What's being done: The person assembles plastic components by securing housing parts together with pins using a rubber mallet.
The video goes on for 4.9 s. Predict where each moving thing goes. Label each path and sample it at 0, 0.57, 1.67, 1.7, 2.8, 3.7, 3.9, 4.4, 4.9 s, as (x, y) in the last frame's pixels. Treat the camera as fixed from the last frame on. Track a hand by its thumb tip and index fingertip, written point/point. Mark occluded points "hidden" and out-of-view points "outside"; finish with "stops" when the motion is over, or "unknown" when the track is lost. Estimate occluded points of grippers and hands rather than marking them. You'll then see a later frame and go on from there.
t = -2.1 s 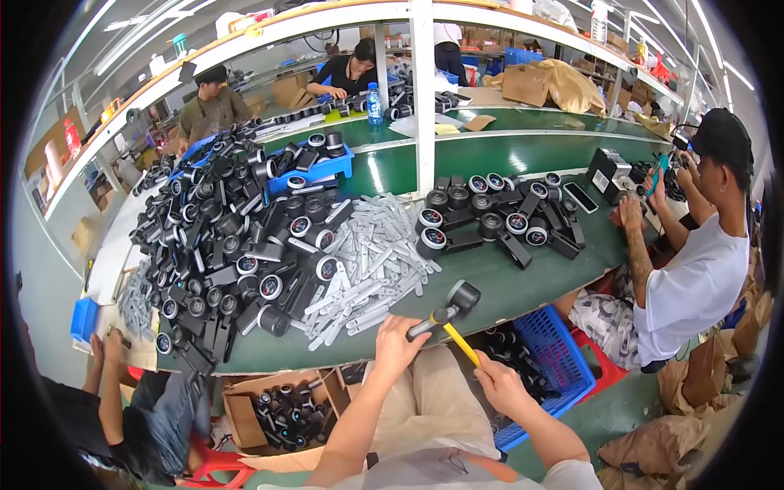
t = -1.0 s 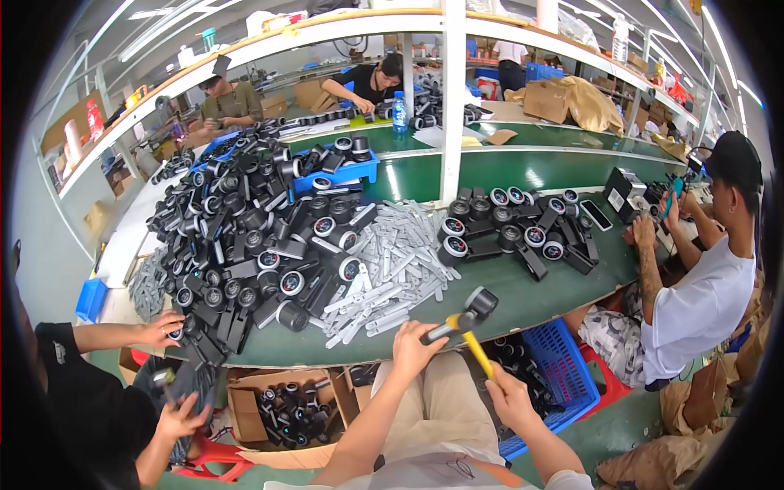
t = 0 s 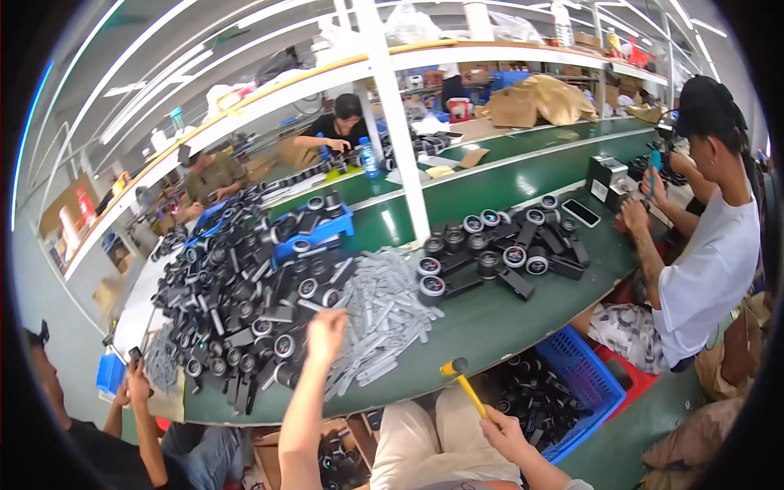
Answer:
yellow-handled rubber mallet: (470, 392) (511, 390) (478, 389) (480, 390) (463, 402) (457, 381) (457, 388) (456, 387) (436, 406)
black handheld fan housing: hidden (422, 369) (422, 369) (422, 369) (431, 367) (445, 357) (449, 356) stops
gray plastic strip: hidden hidden hidden hidden (412, 377) (424, 370) (426, 373) (427, 374) (435, 371)
left hand: (343, 318)/(343, 312) (465, 296)/(467, 276) (416, 318)/(420, 311) (417, 316)/(421, 310) (411, 379)/(412, 370) (425, 373)/(417, 362) (428, 382)/(416, 370) stops
right hand: (481, 424)/(481, 408) (513, 422)/(511, 409) (487, 425)/(485, 407) (487, 425)/(486, 407) (475, 440)/(474, 420) (477, 409)/(475, 387) (479, 415)/(475, 394) (476, 417)/(476, 399) (461, 433)/(458, 415)

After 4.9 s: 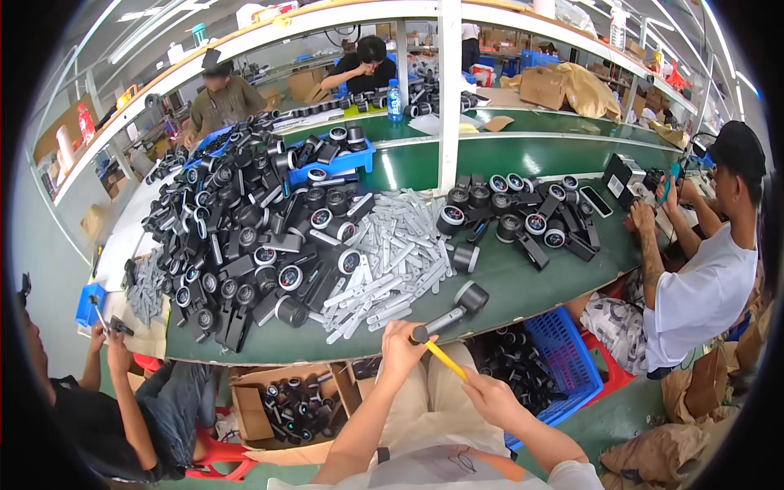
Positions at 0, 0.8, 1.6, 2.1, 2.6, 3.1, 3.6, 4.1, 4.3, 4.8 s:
yellow-handled rubber mallet: (443, 358) (475, 340) (485, 348) (517, 350) (525, 350) (498, 347) (501, 348) (498, 352) stops
black handheld fan housing: (457, 309) (426, 305) hidden hidden hidden hidden hidden hidden hidden hidden
black handheld fan housing: hidden hidden (525, 266) (515, 270) (486, 275) (461, 295) stops
gray plastic strip: (443, 321) (408, 318) hidden hidden hidden hidden hidden hidden hidden hidden
gray plastic strip: hidden hidden hidden hidden hidden hidden hidden hidden (437, 276) (448, 308)
left hand: (433, 335)/(424, 323) (405, 333)/(390, 320) (439, 266)/(435, 251) (512, 262)/(513, 256) (475, 305)/(477, 297) (427, 279)/(423, 275) (433, 273)/(423, 270) (426, 273)/(430, 269) (435, 282)/(437, 271) (442, 314)/(445, 299)
right hand: (466, 388)/(465, 369) (486, 371)/(485, 353) (490, 381)/(492, 362) (513, 385)/(517, 367) (521, 384)/(522, 367) (499, 382)/(498, 364) (501, 385)/(502, 367) (500, 387)/(497, 372) stops

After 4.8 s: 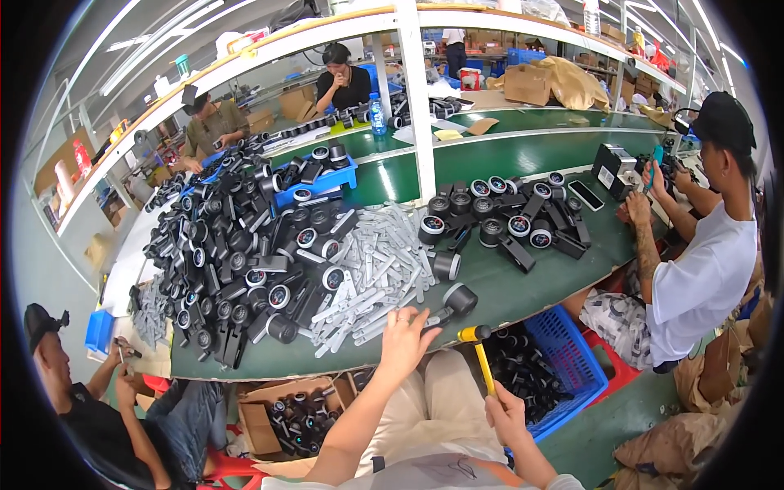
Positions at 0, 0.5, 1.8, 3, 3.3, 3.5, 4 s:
yellow-handled rubber mallet: (483, 363) (485, 361) (476, 325) (444, 352) (438, 357) (444, 352) (437, 363)
left hand: (426, 327)/(427, 312) (436, 321)/(438, 311) (436, 322)/(435, 317) (429, 336)/(417, 329) stops
right hand: (488, 399)/(485, 382) (489, 398)/(489, 379) (494, 354)/(492, 334) (465, 382)/(462, 360) (461, 384)/(461, 366) (464, 382)/(464, 364) (461, 390)/(461, 371)

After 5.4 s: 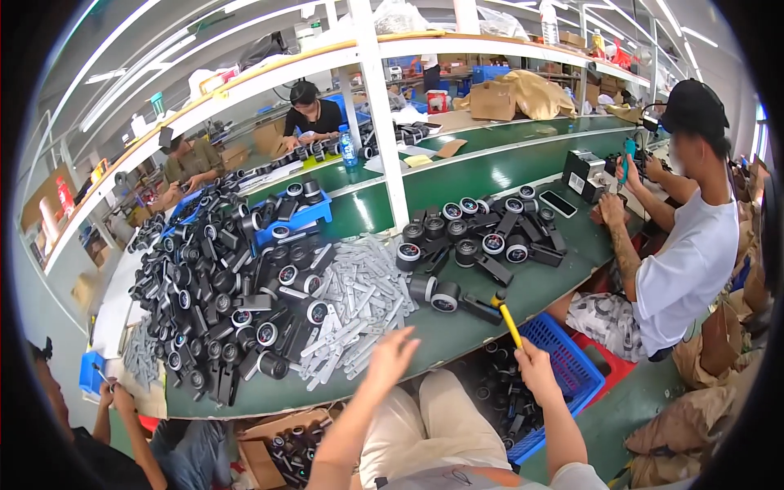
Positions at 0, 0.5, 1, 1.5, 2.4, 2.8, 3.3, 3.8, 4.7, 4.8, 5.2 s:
yellow-handled rubber mallet: (510, 325) (490, 357) (485, 356) (481, 362) (477, 369) (467, 367) (458, 348) (456, 351) (442, 360) (435, 362) (422, 372)
black handheld fan housing: (464, 303) (435, 330) (428, 336) (428, 336) (433, 333) (434, 336) (435, 333) stops
left hand: (418, 342)/(411, 328) (416, 356)/(412, 336) (397, 311)/(394, 305) (384, 305)/(389, 317) (419, 337)/(419, 326) (421, 344)/(422, 336) (420, 343)/(418, 339) (421, 345)/(418, 341) (415, 357)/(405, 344) stops
right hand: (518, 353)/(519, 340) (499, 387)/(496, 372) (493, 390)/(491, 373) (489, 394)/(487, 378) (485, 402)/(484, 384) (478, 400)/(479, 380) (474, 378)/(473, 358) (474, 378)/(473, 360) (463, 390)/(460, 368) (457, 394)/(454, 372) (445, 401)/(442, 383)

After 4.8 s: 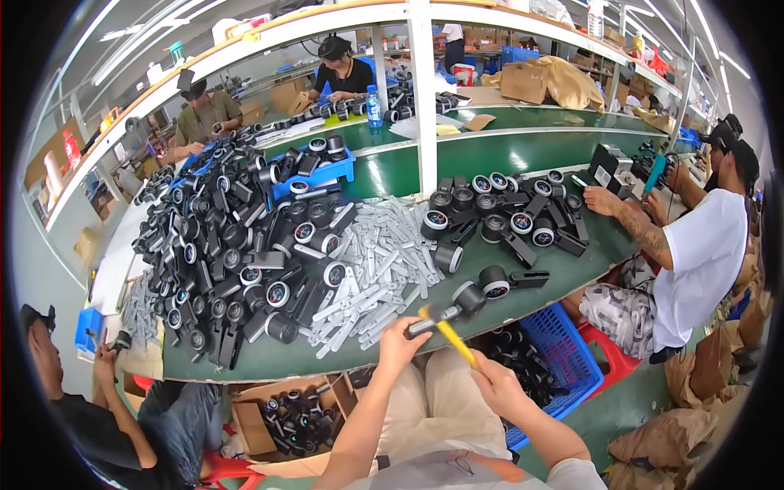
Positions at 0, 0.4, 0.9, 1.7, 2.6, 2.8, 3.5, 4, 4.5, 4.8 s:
yellow-handled rubber mallet: (454, 339) (439, 348) (455, 340) (556, 307) (484, 353) (478, 353) (478, 344) (478, 337) (478, 312) (476, 307)
black handheld fan housing: (511, 281) (511, 281) (511, 281) (507, 284) (444, 303) stops
gray plastic strip: hidden hidden hidden hidden hidden (357, 285) (433, 302) (435, 306) stops
left hand: (428, 334)/(419, 320) (432, 333)/(421, 321) (430, 331)/(421, 318) (282, 264)/(277, 255) (385, 306)/(376, 297) (372, 301)/(370, 296) (431, 311)/(430, 299) (434, 312)/(432, 301) stops
right hand: (473, 374)/(473, 351) (460, 381)/(458, 361) (472, 377)/(473, 354) (557, 331)/(553, 325) (490, 384)/(486, 372) (483, 386)/(480, 371) unknown

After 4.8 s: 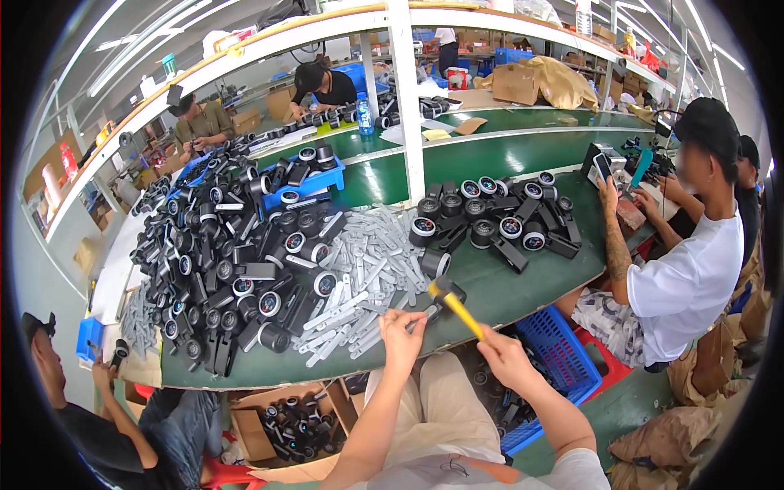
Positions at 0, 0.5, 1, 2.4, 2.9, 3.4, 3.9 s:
yellow-handled rubber mallet: (463, 314) (465, 314) (449, 337) (447, 338) (465, 317) (488, 322) (498, 326)
black handheld fan housing: (437, 306) (438, 307) (440, 308) (441, 303) (436, 303) (381, 289) hidden
gray plastic strip: (424, 316) (425, 316) (420, 322) (419, 321) (421, 315) (365, 303) hidden
left hand: (424, 321)/(422, 313) (424, 326)/(422, 318) (419, 333)/(410, 322) (423, 332)/(411, 322) (421, 330)/(409, 319) (367, 318)/(353, 307) (380, 248)/(372, 234)
right hand: (479, 346)/(479, 325) (480, 352)/(480, 332) (473, 368)/(469, 346) (465, 369)/(465, 348) (481, 350)/(481, 330) (493, 359)/(493, 338) (499, 361)/(498, 346)

